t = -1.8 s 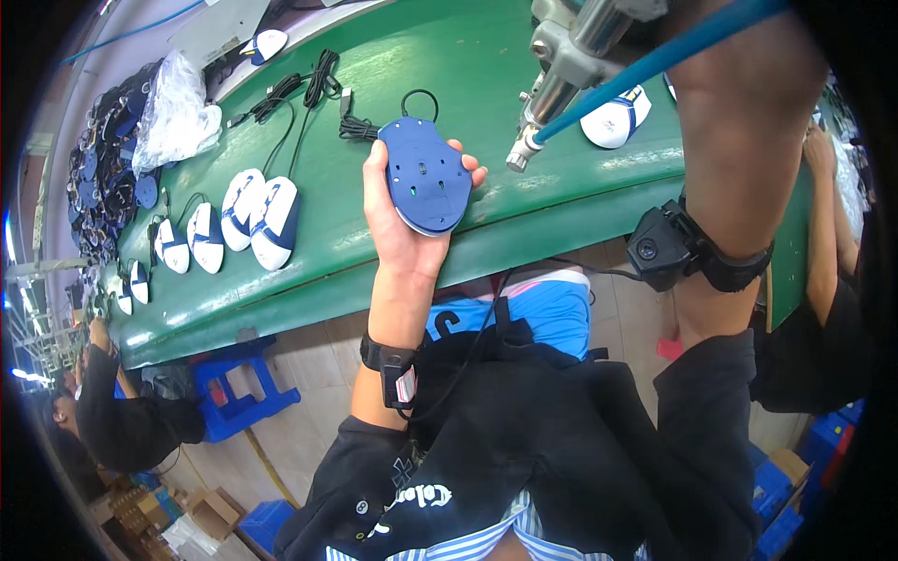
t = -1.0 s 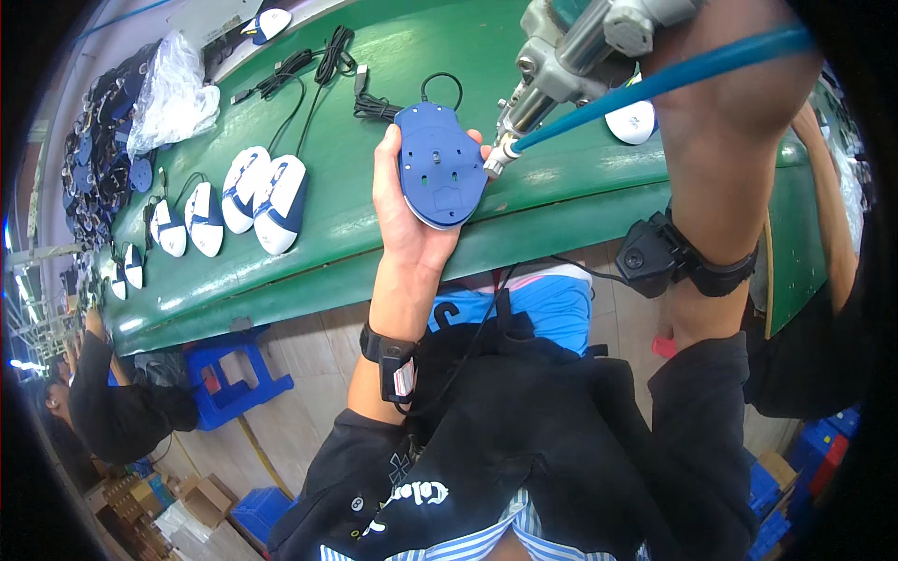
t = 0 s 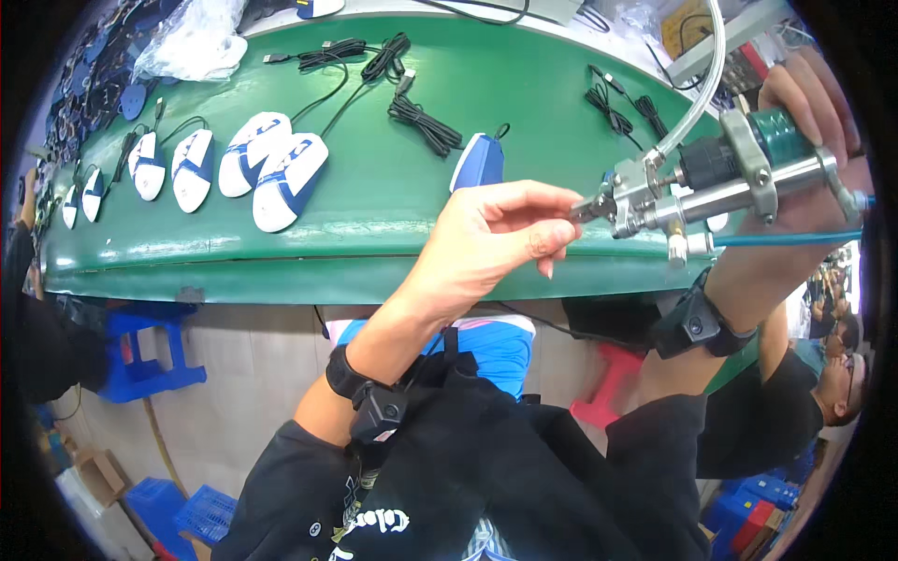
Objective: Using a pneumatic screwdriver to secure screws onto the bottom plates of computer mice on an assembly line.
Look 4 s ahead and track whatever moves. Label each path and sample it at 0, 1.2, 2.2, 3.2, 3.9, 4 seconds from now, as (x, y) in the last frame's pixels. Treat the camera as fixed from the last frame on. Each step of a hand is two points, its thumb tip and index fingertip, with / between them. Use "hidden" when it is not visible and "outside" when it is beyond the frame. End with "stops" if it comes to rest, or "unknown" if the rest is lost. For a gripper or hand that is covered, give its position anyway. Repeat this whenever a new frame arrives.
green pneumatic screwdriver: (737, 157) (784, 106) (807, 178) (750, 112) (781, 159) (783, 160)
left hand: (567, 235)/(575, 203) (526, 214)/(541, 232) (663, 278)/(657, 267) (549, 198)/(552, 196) (575, 184)/(586, 183) (578, 184)/(589, 185)

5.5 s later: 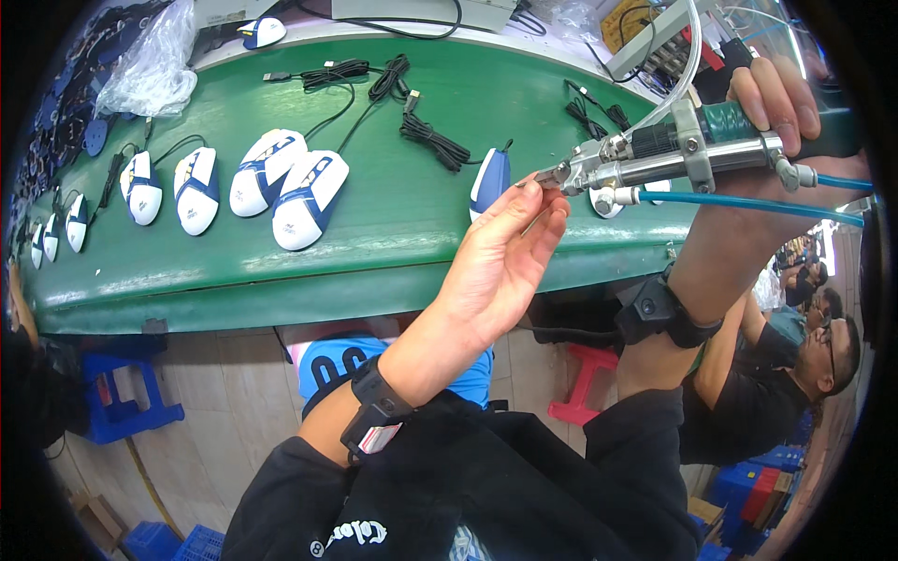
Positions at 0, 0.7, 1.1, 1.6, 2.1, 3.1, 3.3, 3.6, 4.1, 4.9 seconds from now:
green pneumatic screwdriver: (690, 143) (671, 155) (695, 131) (715, 133) (765, 152) (710, 100) (678, 72) (671, 95) (641, 121) (722, 155)
white and blue wired mouse: (490, 184) (490, 184) (490, 184) (490, 184) (490, 184) (476, 211) (476, 208) (471, 212) (459, 215) (472, 209)
left hand: (528, 187)/(546, 182) (517, 208)/(525, 206) (514, 247)/(517, 243) (468, 168)/(474, 167) (551, 76)/(541, 81) (491, 148)/(516, 162) (445, 126)/(496, 140) (433, 124)/(498, 147) (430, 130)/(491, 156) (430, 129)/(479, 154)

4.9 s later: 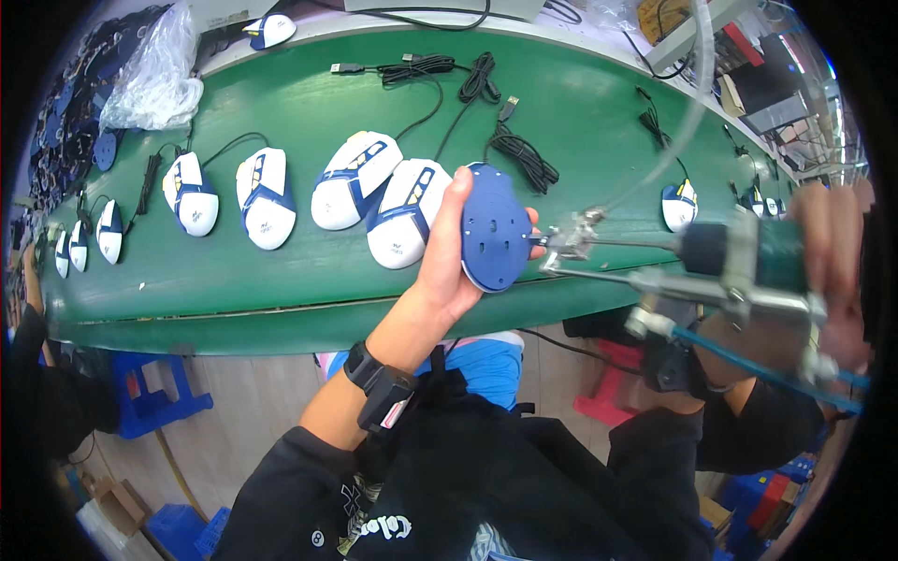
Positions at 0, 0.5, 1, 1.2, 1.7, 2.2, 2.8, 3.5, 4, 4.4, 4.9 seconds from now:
green pneumatic screwdriver: (751, 261) (636, 303) (604, 327) (694, 307) (779, 384) (789, 383) (796, 139) (542, 47) (690, 63) (560, 81) (581, 98)
white and blue wired mouse: (495, 229) (493, 234) (488, 228) (500, 225) (627, 206) stops
white and blue wired mouse: (407, 213) (407, 213) (407, 213) (407, 213) (390, 218) (225, 187) (477, 234) (431, 216) (452, 241) (443, 240) (451, 251)
white and blue wired mouse: (354, 180) (354, 180) (354, 180) (354, 180) (330, 201) (210, 157) (252, 152) stops
white and blue wired mouse: (265, 198) (265, 198) (265, 198) (265, 198) (265, 198) (164, 215) (198, 200) stops
white and blue wired mouse: (189, 194) (189, 194) (189, 194) (189, 194) (189, 194) (114, 233) (163, 204) stops
left hand: (450, 172)/(502, 192) (450, 178)/(502, 200) (452, 171)/(504, 197) (489, 175)/(517, 195) (461, 247)/(425, 161) (249, 214)/(215, 162) (419, 187)/(488, 191) (390, 183)/(452, 186) (401, 200)/(462, 201) (399, 195)/(460, 198) (401, 207)/(462, 208)

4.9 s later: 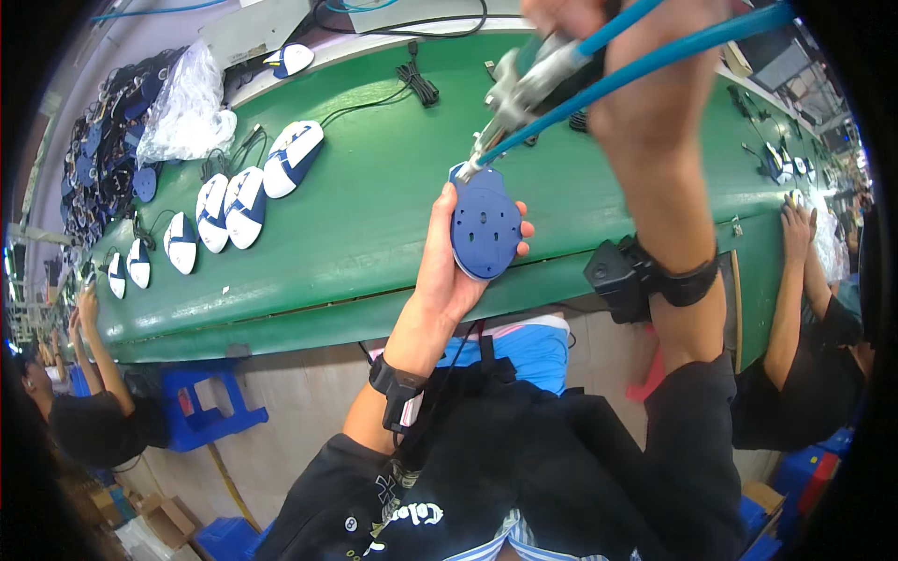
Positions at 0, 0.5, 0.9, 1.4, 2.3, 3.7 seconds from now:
green pneumatic screwdriver: (540, 63) (522, 175) (528, 201) (613, 208) (622, 159) (720, 251)
white and blue wired mouse: (484, 222) (479, 214) (483, 215) (467, 211) (466, 211) (470, 201)

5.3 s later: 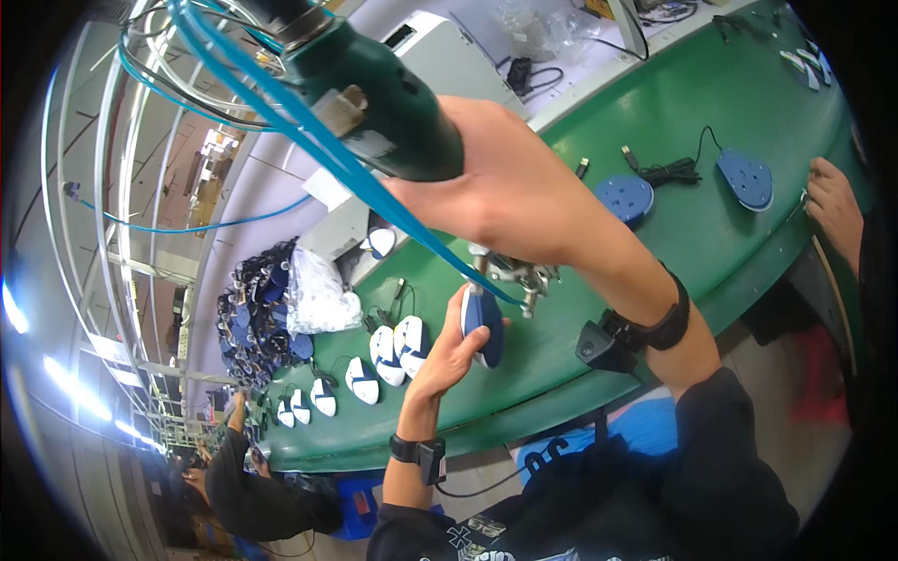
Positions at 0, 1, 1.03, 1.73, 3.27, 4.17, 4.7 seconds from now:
green pneumatic screwdriver: (442, 168) (380, 289) (380, 293) (422, 276) (449, 270) (488, 220) (462, 262)
white and blue wired mouse: (483, 325) (457, 316) (457, 317) (464, 318) (472, 321) (464, 325) (452, 335)
left hand: (484, 326)/(476, 287) (436, 298)/(474, 290) (435, 299)/(474, 291) (439, 296)/(474, 290) (454, 297)/(486, 296) (453, 299)/(484, 297) (446, 305)/(477, 305)
right hand: (398, 192)/(411, 173) (362, 282)/(376, 277) (367, 291)/(381, 285) (400, 252)/(414, 245) (464, 291)/(471, 284) (500, 225)/(507, 220) (446, 198)/(421, 223)

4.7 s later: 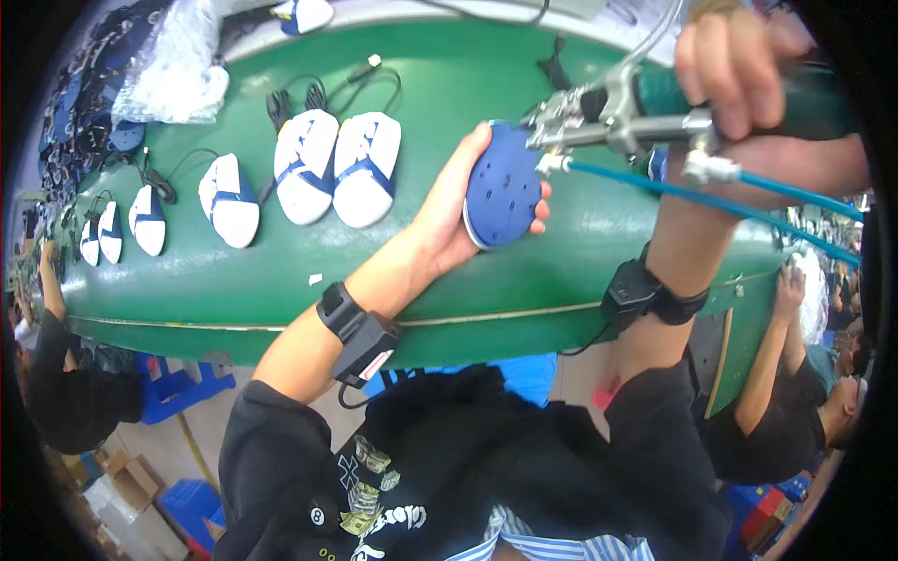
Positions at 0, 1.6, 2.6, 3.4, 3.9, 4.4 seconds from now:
green pneumatic screwdriver: (643, 101) (730, 360) (752, 345) (647, 266) (710, 299) hidden
white and blue wired mouse: (502, 185) (474, 191) (476, 197) (481, 199) (510, 203) (690, 220)
left hand: (480, 123)/(535, 156) (422, 143)/(485, 156) (437, 148)/(492, 167) (439, 143)/(501, 164) (494, 142)/(541, 167) (650, 218)/(638, 109)

